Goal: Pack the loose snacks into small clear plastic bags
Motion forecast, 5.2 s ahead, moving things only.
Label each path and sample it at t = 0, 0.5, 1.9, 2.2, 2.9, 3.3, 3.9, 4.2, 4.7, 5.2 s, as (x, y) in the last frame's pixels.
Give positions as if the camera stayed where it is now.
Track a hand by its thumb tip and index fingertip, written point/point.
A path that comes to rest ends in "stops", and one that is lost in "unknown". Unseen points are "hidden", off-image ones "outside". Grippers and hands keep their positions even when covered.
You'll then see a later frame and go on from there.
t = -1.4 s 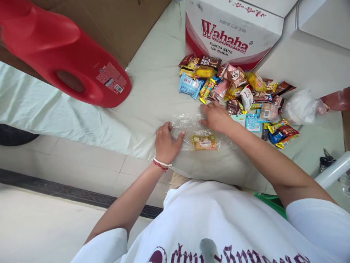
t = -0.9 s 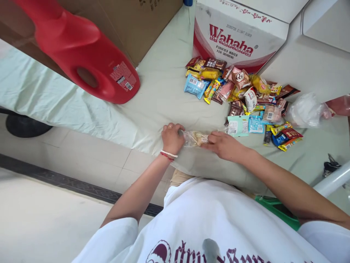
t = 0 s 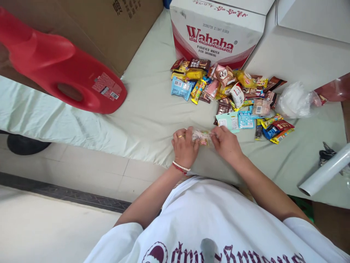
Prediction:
yellow snack cake packet: (201, 137) (190, 133) hidden (335, 105) stops
clear plastic wrap piece: (201, 137) (193, 136) hidden (335, 105) stops
clear plastic wrap piece: hidden hidden hidden hidden (301, 103) (302, 110) (229, 134) (235, 125) (228, 136) (214, 140)
left hand: (197, 139)/(193, 128) (193, 136)/(185, 125) (179, 134)/(181, 133) (184, 93)/(178, 86) unknown
right hand: (211, 135)/(209, 134) (202, 142)/(198, 136) unknown

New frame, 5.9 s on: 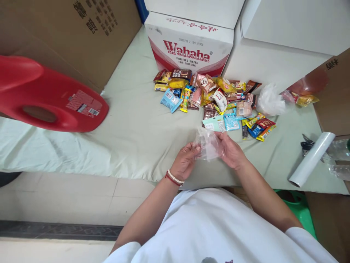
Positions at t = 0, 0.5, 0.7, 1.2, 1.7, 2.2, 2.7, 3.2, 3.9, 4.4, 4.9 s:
clear plastic wrap piece: (208, 144) (200, 142) (204, 142) (201, 149) (208, 149) (209, 153) (199, 158) (200, 163) (208, 161) (201, 156) (196, 155)
left hand: (203, 149)/(197, 150) (197, 137)/(197, 135) (202, 140)/(202, 129) (197, 147)/(199, 136) (181, 140)/(195, 147) (201, 136)/(200, 143) (177, 140)/(180, 145) (182, 147)/(181, 154) (194, 156)/(195, 144) (189, 148)/(188, 134) (187, 146)/(184, 131)
right hand: (220, 137)/(213, 137) (218, 143)/(213, 140) (214, 144)/(214, 142) (216, 144)/(211, 147) (213, 138)/(215, 137) (218, 142)/(216, 141) (220, 145)/(222, 147) (222, 152)/(226, 154) (227, 149)/(226, 139) (226, 153)/(222, 146) (230, 162)/(223, 153)

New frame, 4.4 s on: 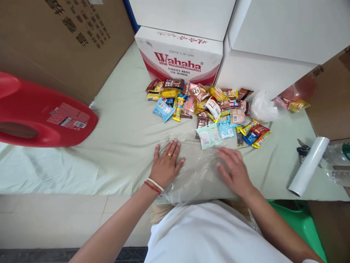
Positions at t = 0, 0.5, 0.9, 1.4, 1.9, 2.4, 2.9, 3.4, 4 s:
white and red snack packet: (213, 108) (213, 108) (213, 108) (202, 134) (188, 164) (188, 164) (188, 164) (186, 165) (196, 158)
clear plastic wrap piece: (194, 169) (188, 168) (187, 172) (187, 172) (187, 172) (181, 159) (180, 158) (176, 172) (197, 158)
left hand: (182, 160)/(181, 144) (180, 157)/(177, 142) (174, 166)/(172, 149) (174, 167)/(170, 149) (169, 208)/(176, 196) (156, 167)/(154, 168) (171, 162)/(150, 148) (159, 173)/(161, 171) (190, 166)/(192, 164)
right hand: (220, 165)/(217, 156) (225, 174)/(218, 165) (224, 128)/(224, 119) unknown

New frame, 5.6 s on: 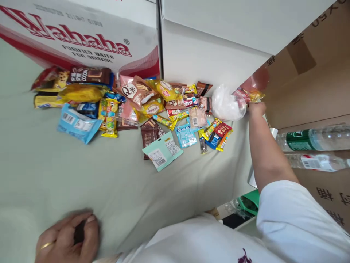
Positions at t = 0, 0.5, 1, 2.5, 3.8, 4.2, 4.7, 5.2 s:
clear plastic wrap piece: hidden hidden hidden (159, 213) (142, 209) (151, 207) (151, 207) (152, 199)
right hand: (248, 100)/(248, 101) (239, 89)/(255, 87) (261, 86)/(256, 84) (167, 222)/(166, 206) (139, 221)/(151, 208) (149, 220)/(155, 204) (154, 221)/(165, 203) (190, 195)/(196, 181)

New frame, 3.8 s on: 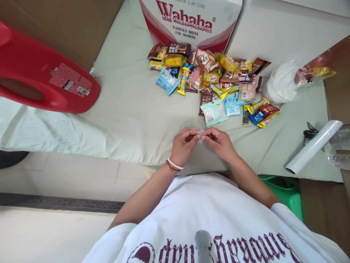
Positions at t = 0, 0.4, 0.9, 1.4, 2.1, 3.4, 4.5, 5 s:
clear plastic wrap piece: (201, 135) (207, 135) (206, 136) (214, 124) (208, 126) (187, 146) (175, 139) (178, 138)
left hand: (202, 135)/(199, 135) (209, 135)/(205, 136) (205, 130)/(201, 130) (180, 127)/(176, 127) (195, 117)/(190, 118) (162, 139)/(160, 143) (158, 144)/(159, 138) (137, 146)/(135, 133)
right hand: (201, 137)/(204, 139) (208, 138)/(208, 136) (211, 139)/(214, 138) (239, 131)/(241, 130) (209, 133)/(206, 122) (212, 122)/(210, 120) (182, 143)/(179, 134) (223, 133)/(212, 133)

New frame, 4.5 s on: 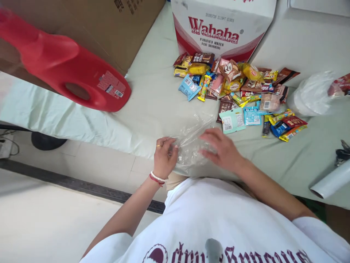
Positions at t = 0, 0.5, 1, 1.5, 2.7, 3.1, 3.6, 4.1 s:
light blue snack packet: (189, 88) (189, 88) (189, 88) (189, 88) (189, 88) (189, 88) (189, 88) (195, 138)
clear plastic wrap piece: (192, 142) (195, 142) (203, 148) (202, 146) (202, 146) (201, 136) (199, 136) (195, 138)
left hand: (176, 145)/(177, 140) (158, 146)/(157, 134) (188, 155)/(189, 139) (183, 136)/(184, 124) (170, 165)/(179, 163) (176, 133)/(171, 138) (181, 130)/(171, 118) (171, 135)/(171, 136)
right hand: (201, 148)/(198, 138) (242, 142)/(231, 141) (228, 178)/(219, 173) (215, 117)/(215, 122) (224, 176)/(218, 175) (232, 141)/(231, 144) (199, 118)/(197, 113) (205, 145)/(191, 144)

